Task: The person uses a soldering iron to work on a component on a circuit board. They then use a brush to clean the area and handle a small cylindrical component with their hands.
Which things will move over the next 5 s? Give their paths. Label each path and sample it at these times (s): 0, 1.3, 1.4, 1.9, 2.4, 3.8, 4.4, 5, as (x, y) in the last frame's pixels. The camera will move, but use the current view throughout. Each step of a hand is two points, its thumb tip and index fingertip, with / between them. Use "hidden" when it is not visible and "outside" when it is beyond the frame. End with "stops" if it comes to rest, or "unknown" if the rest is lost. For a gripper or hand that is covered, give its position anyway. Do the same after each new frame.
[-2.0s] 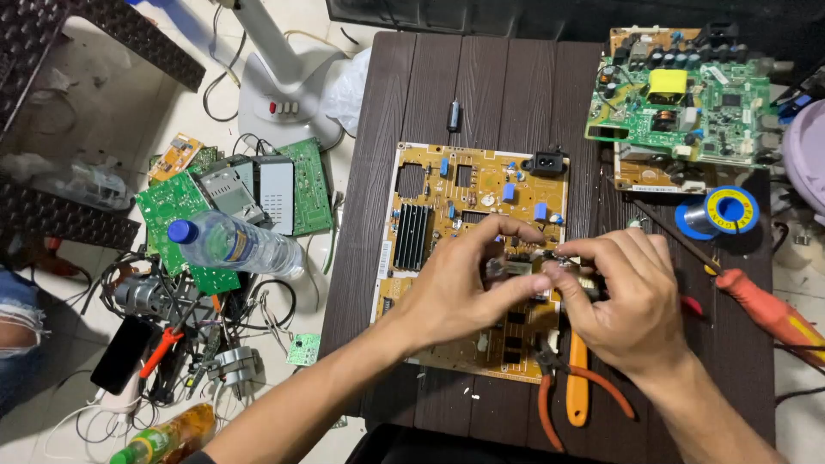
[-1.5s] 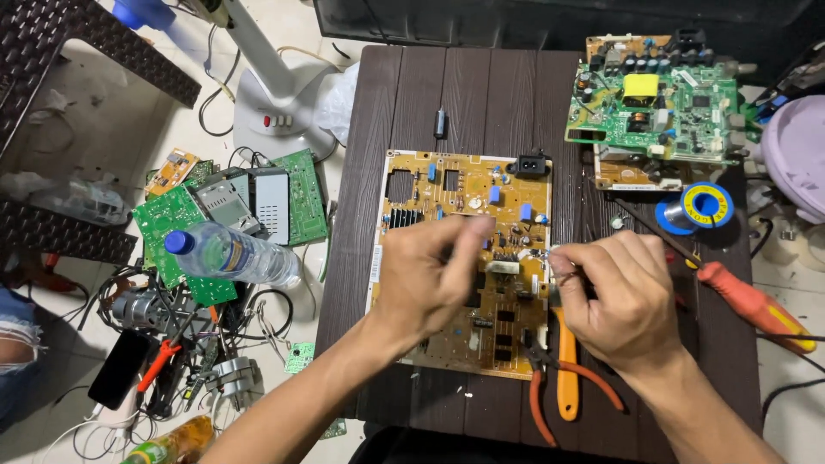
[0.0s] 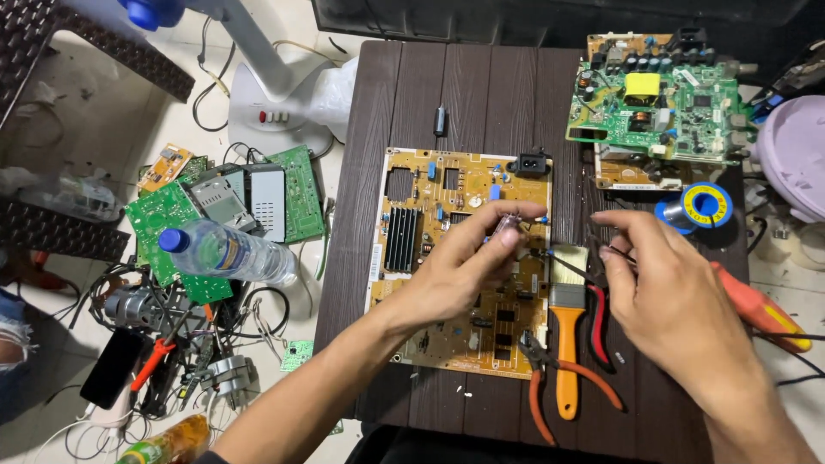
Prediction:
brown cylindrical capacitor: (504, 232) (491, 255) (491, 265) (494, 256) (521, 228) (516, 249) (505, 247) (508, 248)
thin black wire: (574, 269) hidden hidden hidden (550, 255) (558, 280) (545, 283) hidden
left hand: (514, 232)/(545, 214) (492, 223)/(509, 249) (502, 228)/(507, 248) (486, 218)/(524, 242) (518, 252)/(530, 192) (518, 263)/(493, 227) (518, 282)/(500, 211) (520, 281)/(508, 214)
right hand: (611, 255)/(602, 219) (527, 249)/(549, 256) (534, 253)/(546, 259) (512, 267)/(536, 260) (525, 263)/(541, 228) (522, 264)/(536, 257) (524, 277)/(520, 266) (539, 234)/(559, 241)

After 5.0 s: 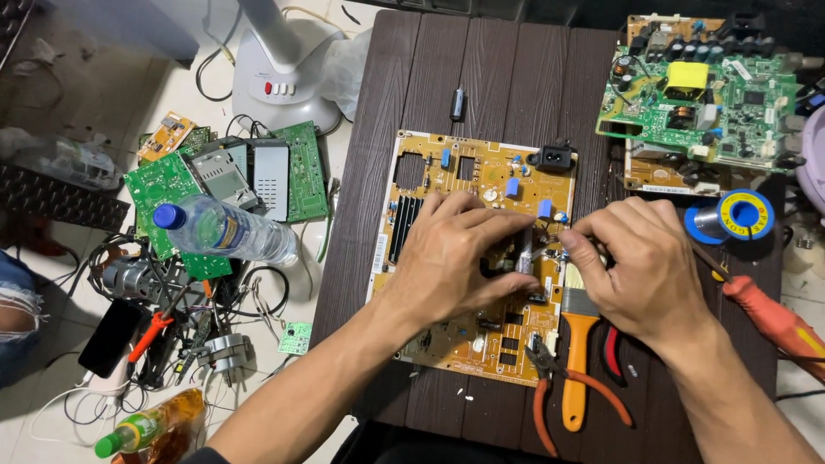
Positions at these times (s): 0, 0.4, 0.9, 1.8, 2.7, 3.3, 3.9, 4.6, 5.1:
left hand: (537, 289)/(529, 215) (530, 283)/(545, 214) (541, 292)/(540, 211) (534, 304)/(528, 232) (529, 299)/(522, 230) stops
right hand: (560, 238)/(581, 246) (545, 244)/(560, 250) (539, 257)/(544, 253) (535, 253)/(554, 256) (533, 254)/(557, 257) (532, 255)/(558, 261) (529, 255)/(556, 262) (528, 258)/(555, 265) (526, 261)/(553, 266)

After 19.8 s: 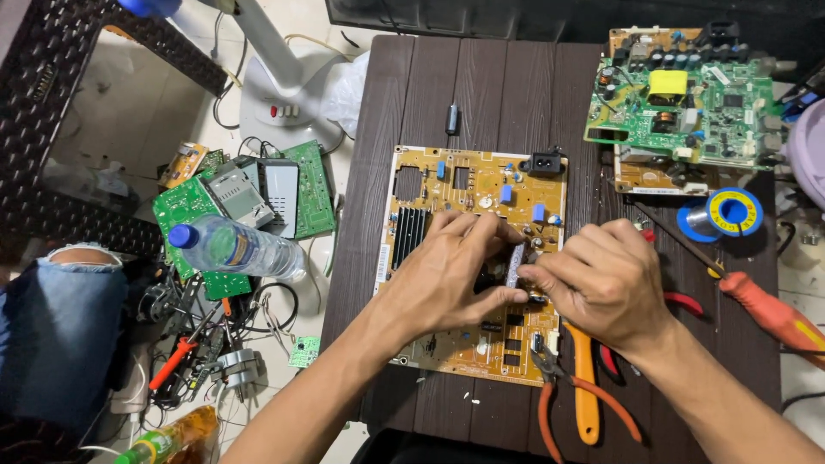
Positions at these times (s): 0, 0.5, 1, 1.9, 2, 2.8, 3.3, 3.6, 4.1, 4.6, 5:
thin black wire: hidden hidden hidden hidden hidden hidden hidden hidden hidden (562, 266) (554, 315)
left hand: (531, 298)/(514, 240) (531, 297)/(515, 239) (531, 296)/(514, 240) (531, 297)/(514, 242) (530, 297)/(513, 242) (530, 299)/(517, 242) (531, 299)/(518, 241) (531, 299)/(518, 241) (529, 300)/(520, 242) (527, 286)/(530, 232) (532, 291)/(516, 219)
right hand: (521, 267)/(544, 276) (525, 268)/(547, 275) (522, 265)/(547, 274) (526, 265)/(549, 274) (520, 271)/(543, 278) (525, 264)/(550, 273) (523, 276)/(545, 282) (524, 271)/(548, 278) (517, 278)/(566, 275) (539, 256)/(540, 249) (525, 293)/(524, 277)

